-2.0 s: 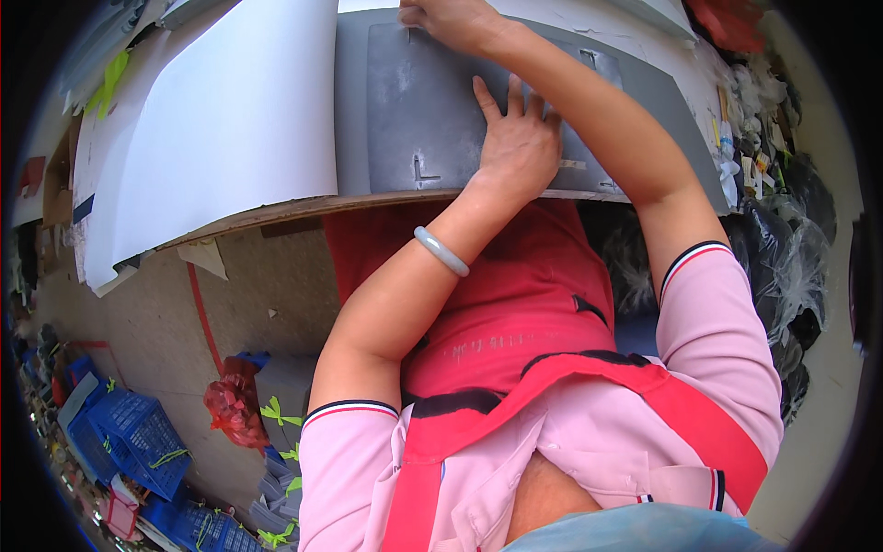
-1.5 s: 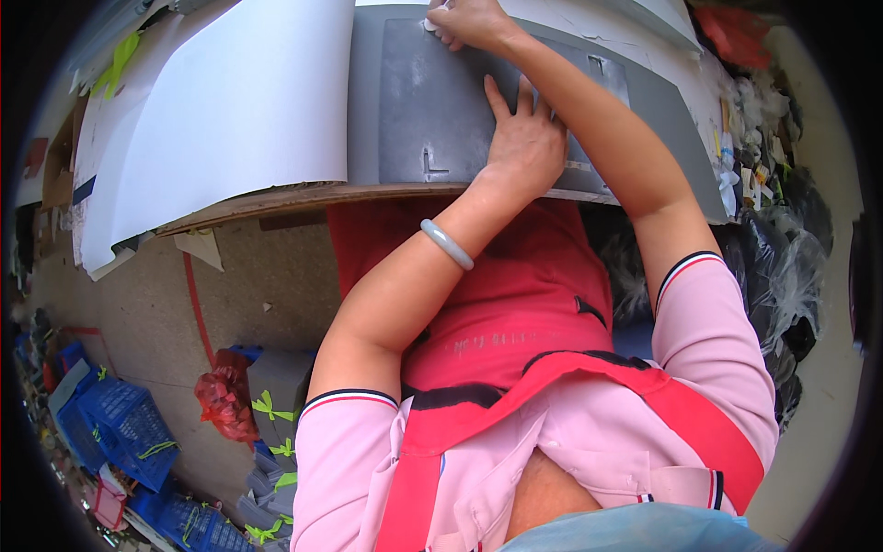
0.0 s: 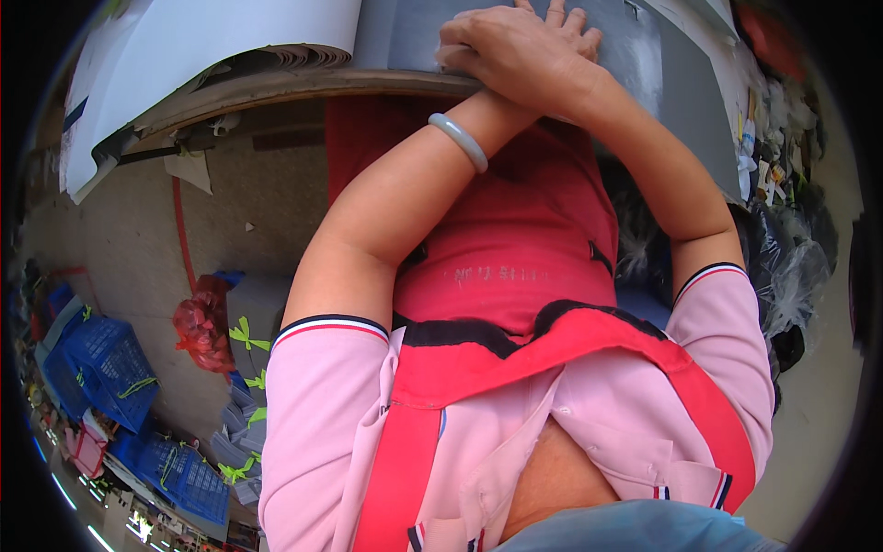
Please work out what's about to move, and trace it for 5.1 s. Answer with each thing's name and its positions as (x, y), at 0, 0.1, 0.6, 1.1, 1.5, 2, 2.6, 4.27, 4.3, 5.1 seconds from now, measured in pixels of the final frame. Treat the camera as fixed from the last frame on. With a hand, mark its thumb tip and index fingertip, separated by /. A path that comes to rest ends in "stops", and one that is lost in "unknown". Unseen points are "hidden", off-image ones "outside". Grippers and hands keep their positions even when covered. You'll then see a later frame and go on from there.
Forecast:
gray slotted marking template: (531, 11) (531, 11) (531, 11) (548, 17) (547, 23) (655, 38) (631, 27) (571, 38) (564, 40) (540, 47)
white tailor's chalk: (447, 59) (465, 37) (662, 38) hidden hidden hidden (697, 79) (676, 56) (676, 56) hidden
gray sheet with white backing: (690, 90) (690, 90) (690, 90) (690, 90) (690, 90) (690, 90) (418, 11) outside stops
left hand: (589, 57)/(589, 25) (588, 55)/(588, 25) (588, 50)/(583, 31) (506, 85)/(510, 62) (491, 75)/(498, 61) (625, 116)/(633, 111) (625, 23)/(613, 15) unknown
right hand: (483, 17)/outside (501, 22)/(507, 3) (660, 39)/(656, 39) (637, 8)/(629, 10) (636, 11)/(629, 17) (740, 44)/(724, 27) (696, 81)/(683, 68) (682, 64)/(668, 58) (671, 54)/(659, 51) (638, 29)/(639, 39)

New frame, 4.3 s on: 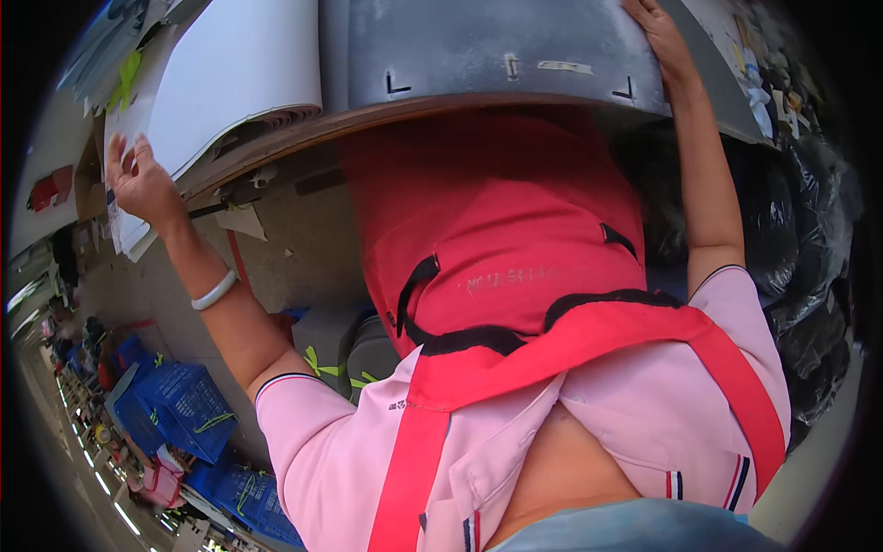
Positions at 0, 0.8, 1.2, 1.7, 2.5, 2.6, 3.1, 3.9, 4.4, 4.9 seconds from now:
gray slotted marking template: (508, 28) (486, 43) (490, 45) (490, 45) (493, 24) (494, 24) (495, 29) (479, 29) stops
white tailor's chalk: (635, 2) hidden hidden hidden hidden hidden outside (609, 78) (620, 72) outside
left hand: (147, 142)/(126, 148) (426, 95)/(423, 75) (428, 96)/(426, 75) unknown
right hand: (629, 1)/(618, 3) outside outside/(606, 4) outside/(607, 6) outside outside outside/(611, 5) (609, 76)/(609, 71) (617, 64)/(620, 62) outside

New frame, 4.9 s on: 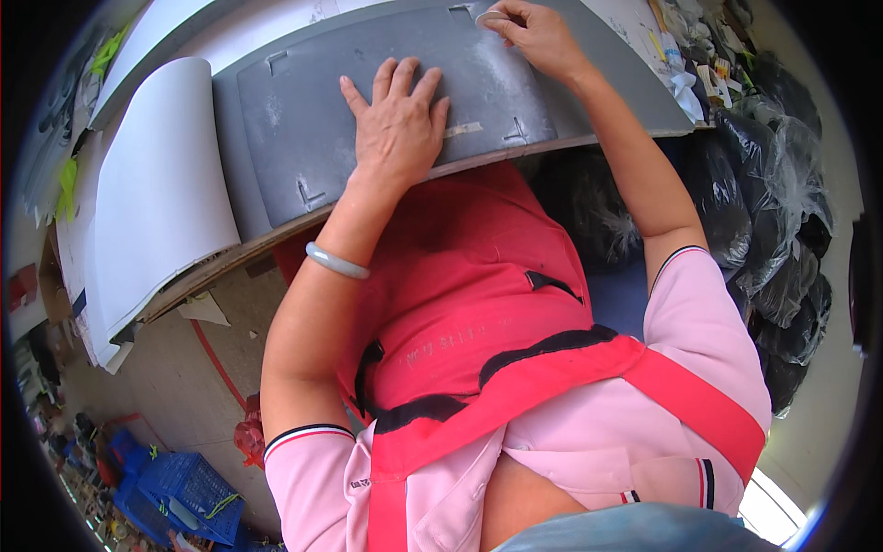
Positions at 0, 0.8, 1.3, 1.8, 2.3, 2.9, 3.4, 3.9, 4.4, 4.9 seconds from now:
white tailor's chalk: (491, 19) (469, 1) outside (287, 47) (289, 42) (309, 108) (329, 182) (319, 185) (516, 24) hidden
left hand: (440, 101)/(432, 69) (444, 104)/(435, 72) (445, 102)/(436, 70) (454, 99)/(440, 70) (456, 97)/(442, 68) (457, 91)/(446, 63) (456, 98)/(444, 67) (453, 88)/(444, 60) (447, 92)/(435, 72) (445, 161)/(438, 132)
right hand: (490, 18)/(496, 24) outside outside (280, 40)/(289, 39) (287, 31)/(290, 38) (308, 95)/(311, 94) (326, 150)/(331, 132) (327, 151)/(332, 131) (509, 25)/(515, 26) (498, 3)/(496, 10)

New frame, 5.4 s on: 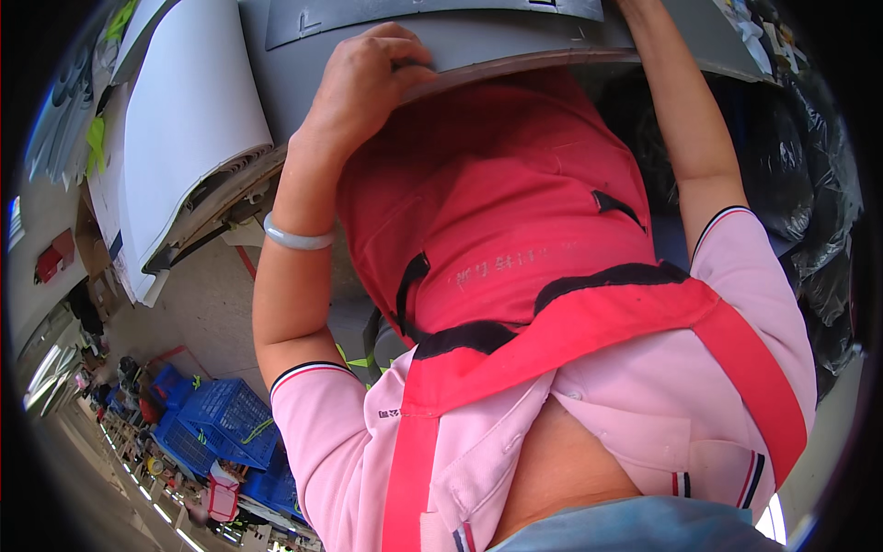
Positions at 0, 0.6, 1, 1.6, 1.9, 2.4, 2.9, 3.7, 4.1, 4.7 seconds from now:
gray slotted marking template: (430, 4) (427, 10) outside outside outside outside outside (439, 13) (443, 20) (442, 11)
gray sheet with white backing: (490, 34) (490, 34) (490, 34) (357, 76) (198, 42) (206, 121) (188, 116) stops
left hand: (427, 71)/(421, 57) (420, 74)/(415, 59) (381, 81)/(409, 47) outside outside (147, 263)/(157, 263) (302, 87)/(303, 65) (379, 94)/(362, 74) (378, 93)/(367, 80) (374, 95)/(367, 84)

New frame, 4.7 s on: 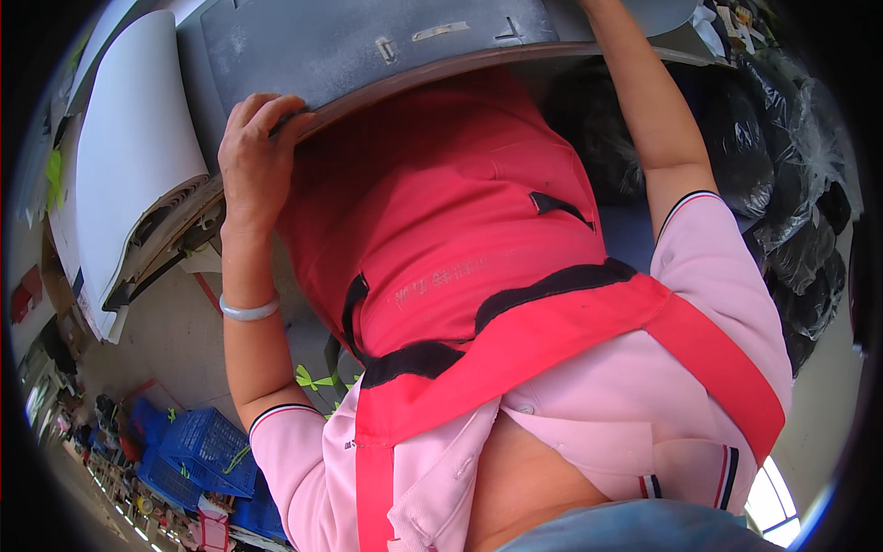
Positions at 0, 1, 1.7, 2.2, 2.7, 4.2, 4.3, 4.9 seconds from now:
white tailor's chalk: hidden outside (510, 28) (525, 18) outside outside outside outside
gray sheet with white backing: (579, 21) outside stops
left hand: (303, 115)/(296, 104) (416, 13)/(406, 14) (417, 0)/outside outside (425, 12)/outside (438, 12)/outside (439, 12)/outside (446, 9)/outside
right hand: outside outside (509, 27)/(505, 23) (518, 12)/(524, 10) outside outside outside outside

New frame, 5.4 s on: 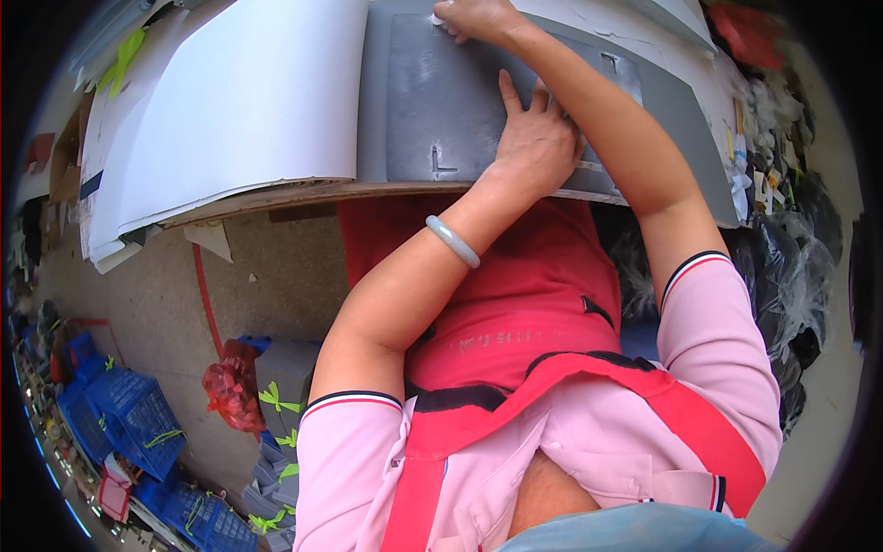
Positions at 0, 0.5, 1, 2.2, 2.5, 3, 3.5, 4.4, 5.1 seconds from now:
gray slotted marking template: (494, 101) (494, 101) (494, 101) (519, 97) (498, 78) (492, 83) (536, 62) (532, 89) (529, 100)
white tailor's chalk: (440, 17) (448, 133) (443, 134) hidden hidden hidden hidden (660, 113) (644, 100)
gray sheet with white backing: (673, 117) (673, 117) (673, 117) (673, 117) (673, 117) (673, 117) (504, 134) (258, 37) (229, 97)
left hand: (582, 136)/(577, 100) (582, 134)/(580, 100) (579, 137)/(574, 102) (571, 123)/(569, 101) (554, 171)/(561, 150) (500, 164)/(521, 154) (578, 176)/(598, 169) (126, 50)/(107, 55) (108, 188)/(80, 208)
right hand: (441, 5)/(444, 4) (447, 115)/(451, 112) (448, 164)/(452, 142) (630, 77)/(627, 83) (629, 54)/(624, 61) (622, 55)/(619, 64) (675, 58)/(668, 51) (662, 114)/(651, 110) (645, 105)/(639, 108)

